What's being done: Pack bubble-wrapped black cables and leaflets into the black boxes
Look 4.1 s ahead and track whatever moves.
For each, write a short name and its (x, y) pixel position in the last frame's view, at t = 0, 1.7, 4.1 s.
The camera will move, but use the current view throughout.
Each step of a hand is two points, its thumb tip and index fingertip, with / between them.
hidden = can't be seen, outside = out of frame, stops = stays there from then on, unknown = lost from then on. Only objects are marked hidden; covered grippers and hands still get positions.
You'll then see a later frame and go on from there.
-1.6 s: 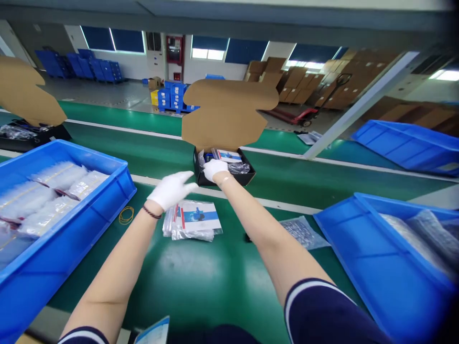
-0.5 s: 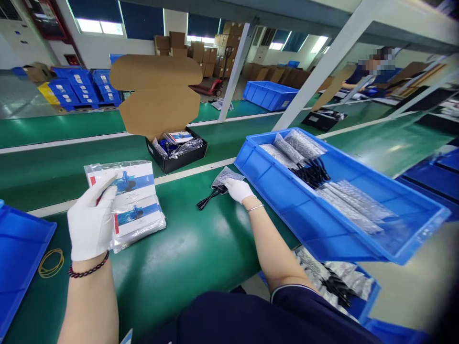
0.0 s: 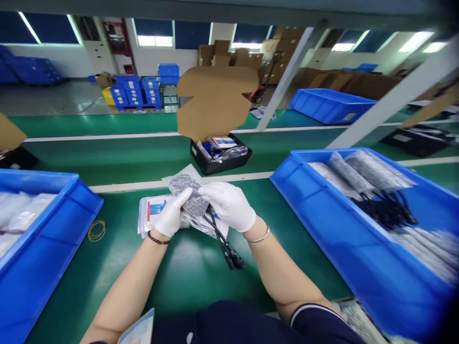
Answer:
bubble-wrapped black cable: (190, 195) (196, 185) (174, 199)
blue and white leaflet in a clear bag: (206, 219) (192, 212) (173, 181)
left hand: (190, 188)/(201, 190) (180, 204)/(182, 193) (168, 192)/(174, 199)
right hand: (206, 194)/(198, 192) (203, 177)/(199, 177) (177, 212)/(176, 187)

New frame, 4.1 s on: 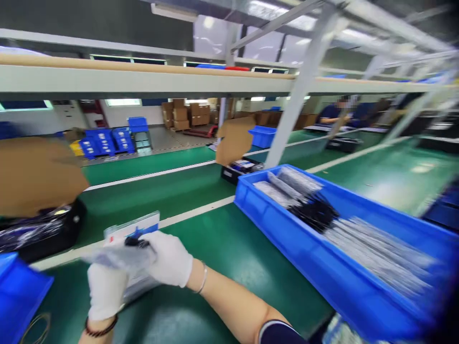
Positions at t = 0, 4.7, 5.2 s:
blue and white leaflet in a clear bag: (133, 231) (186, 184) (186, 184)
right hand: (134, 268)/(132, 239) (291, 196)/(300, 180) (298, 202)/(311, 181)

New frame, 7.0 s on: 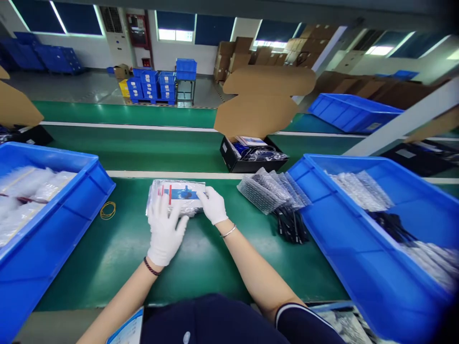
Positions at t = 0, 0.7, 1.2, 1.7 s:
blue and white leaflet in a clear bag: (182, 194) (186, 177) (203, 185) (202, 200)
bubble-wrapped black cable: hidden (268, 187) (277, 163) (193, 169)
left hand: (183, 215)/(180, 200) (188, 180)/(188, 176) (210, 176)/(211, 176) (189, 175)/(190, 170)
right hand: (197, 191)/(201, 196) (256, 192)/(264, 187) (293, 165)/(290, 171) (202, 180)/(200, 172)

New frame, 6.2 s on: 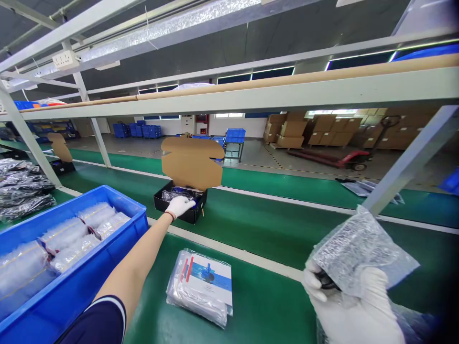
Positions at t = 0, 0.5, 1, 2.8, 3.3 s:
bubble-wrapped black cable: (359, 254) (346, 250) (316, 240) (220, 211) (229, 218)
black box with open brown lid: (184, 192) (191, 200) (204, 202) (249, 215) (249, 215)
left hand: (194, 203)/(190, 204) (211, 215)/(205, 217) (197, 199)/(191, 202) unknown
right hand: (360, 260)/(332, 259) (324, 254)/(316, 248) (311, 251)/(301, 249) (217, 217)/(222, 214) (217, 249)/(227, 245)

